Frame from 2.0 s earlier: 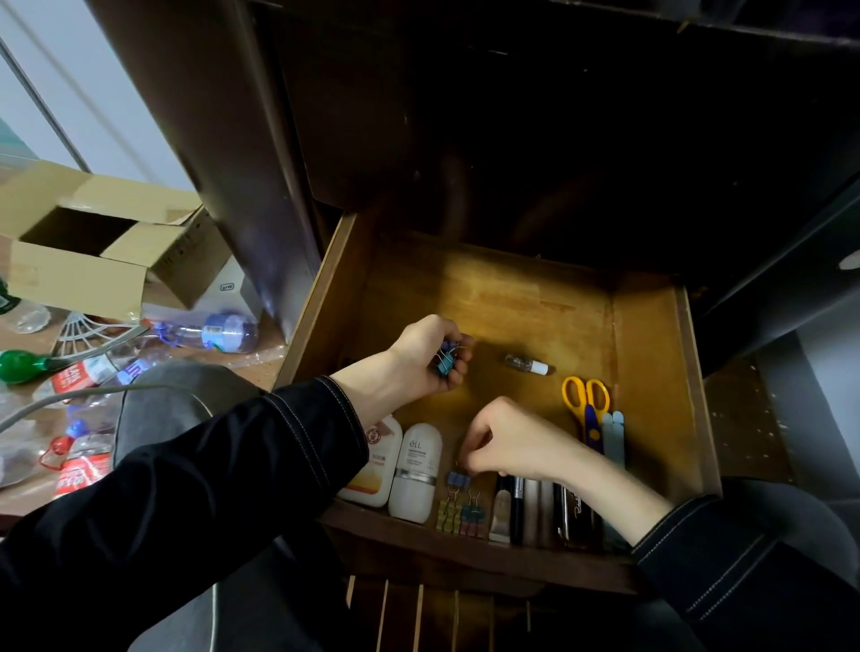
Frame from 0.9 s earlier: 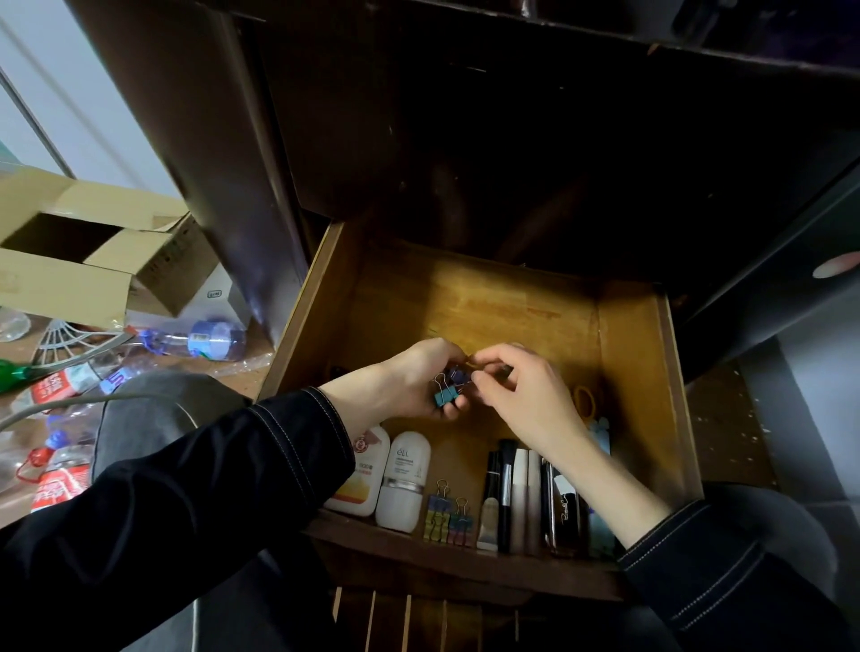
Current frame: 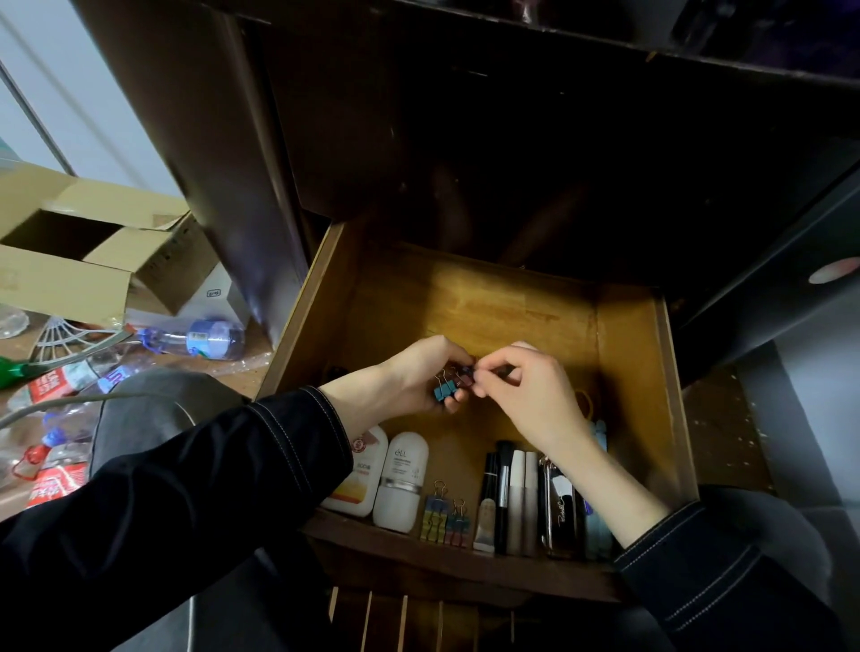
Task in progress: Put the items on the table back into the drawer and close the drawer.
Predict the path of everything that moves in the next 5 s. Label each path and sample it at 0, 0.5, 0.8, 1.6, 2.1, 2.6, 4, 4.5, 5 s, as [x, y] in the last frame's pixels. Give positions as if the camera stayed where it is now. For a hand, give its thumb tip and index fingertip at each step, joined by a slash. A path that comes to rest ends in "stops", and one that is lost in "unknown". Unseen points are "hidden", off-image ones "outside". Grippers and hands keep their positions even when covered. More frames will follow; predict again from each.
small blue binder clip: [465, 375] [481, 374] [465, 460] [459, 512] stops
small teal binder clip: [445, 390] [443, 393] [435, 371] [446, 379] [456, 399] [455, 388] [438, 493] stops
small pink binder clip: hidden hidden hidden hidden hidden hidden [446, 370] [463, 397] [474, 396]
small blue binder clip: hidden hidden hidden hidden hidden [442, 392] [440, 384] [455, 406] [467, 408]
left hand: [470, 367]/[478, 375] [473, 351]/[477, 373] [448, 358]/[453, 358] [446, 349]/[463, 361] [461, 356]/[471, 376] [456, 355]/[464, 371] [444, 354]/[457, 361] [463, 357]/[477, 381] [473, 359]/[483, 388]
right hand: [479, 369]/[477, 368] [493, 370]/[491, 365] [471, 445]/[466, 447] [460, 433]/[462, 448] [473, 386]/[458, 377] [474, 381]/[464, 376] [456, 437]/[469, 456] [467, 380]/[461, 375] [483, 387]/[469, 380]

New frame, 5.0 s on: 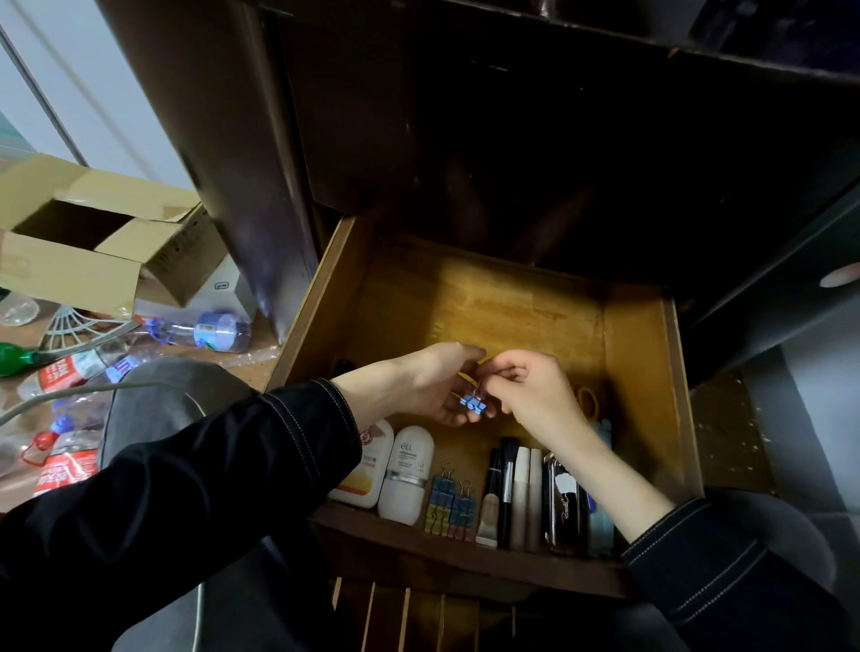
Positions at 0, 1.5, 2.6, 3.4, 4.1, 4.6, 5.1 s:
small pink binder clip: [481, 391] [468, 484] [466, 492] stops
small blue binder clip: [473, 403] [441, 378] [467, 401] [455, 473] stops
left hand: [480, 355]/[490, 384] [464, 350]/[469, 357] [483, 351]/[495, 368] [466, 350]/[473, 359] [463, 346]/[468, 354] [440, 215]/[462, 233] outside
right hand: [489, 383]/[476, 376] [470, 469]/[471, 474] [471, 388]/[471, 393] [455, 454]/[459, 459] [466, 416]/[478, 437] [603, 191]/[578, 186] outside

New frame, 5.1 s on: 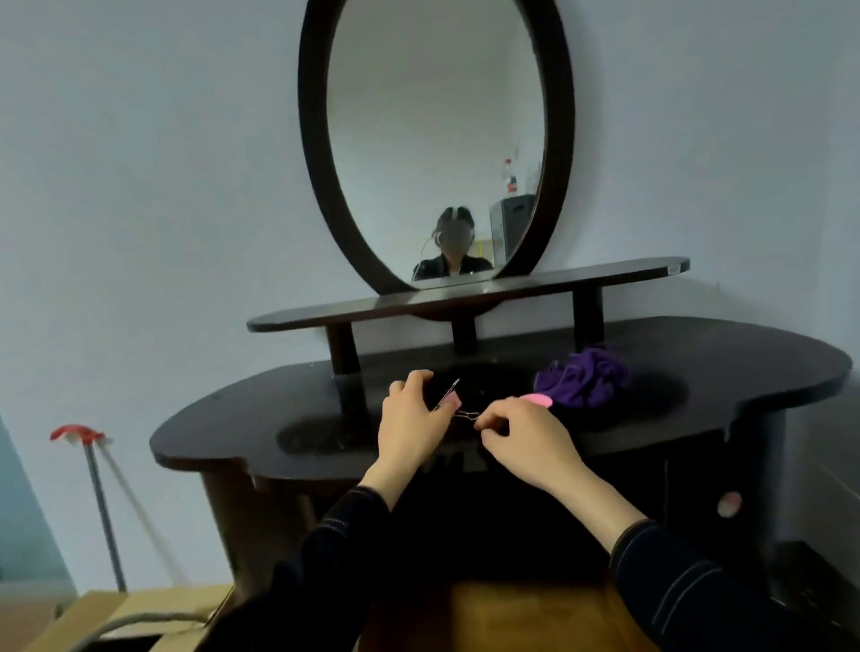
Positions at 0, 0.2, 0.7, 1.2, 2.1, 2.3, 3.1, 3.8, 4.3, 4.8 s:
large pink binder clip: [449, 402] [453, 402] [405, 407] [444, 500] outside outside outside stops
round pink-lidded compact: [536, 401] [532, 401] [523, 402] [528, 443] outside outside outside outside stops
left hand: [457, 395]/[434, 375] [451, 392]/[448, 403] [397, 391]/[405, 379] [461, 471]/[465, 469] outside outside outside outside outside outside
right hand: [484, 430]/[474, 428] [502, 412]/[491, 409] [509, 413]/[516, 385] [501, 462]/[507, 432] outside outside outside outside outside outside

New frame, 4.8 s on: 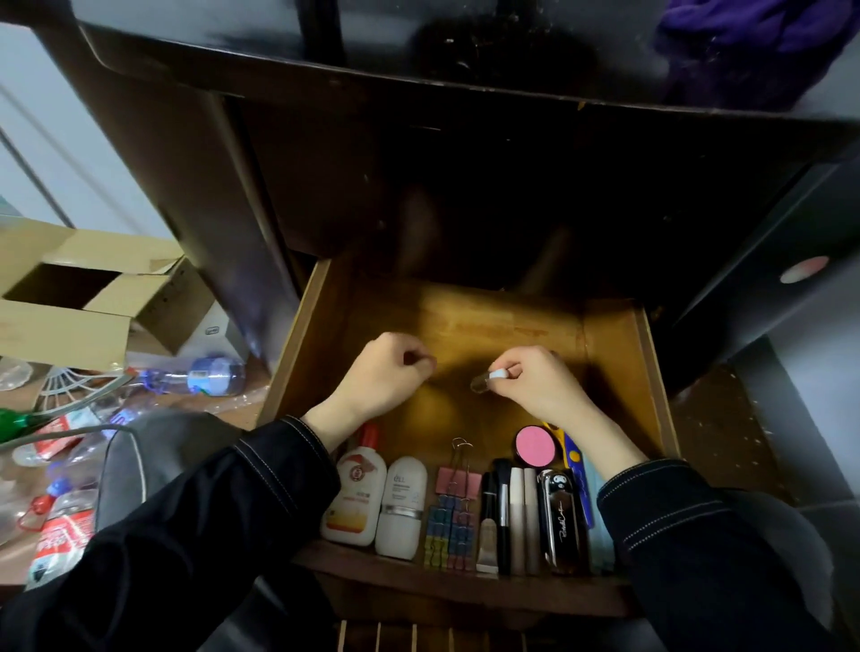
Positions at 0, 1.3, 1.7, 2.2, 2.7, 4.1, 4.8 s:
wooden drawer: [468, 437] [468, 437] [468, 437] [468, 437] [452, 445] [465, 340] [472, 343]
small glass vial with white cap: [490, 379] [349, 428] [350, 427] [350, 427] [350, 427] hidden hidden
left hand: [434, 359]/[430, 375] [304, 371]/[323, 373] [315, 375]/[328, 373] [409, 538]/[410, 525] [422, 610]/[404, 566] [442, 360]/[416, 349] [424, 371]/[316, 333]
right hand: [488, 381]/[487, 377] [350, 398]/[362, 398] [388, 369]/[389, 383] [563, 537]/[557, 541] [560, 616]/[569, 577] [542, 378]/[561, 363] [514, 384]/[628, 374]

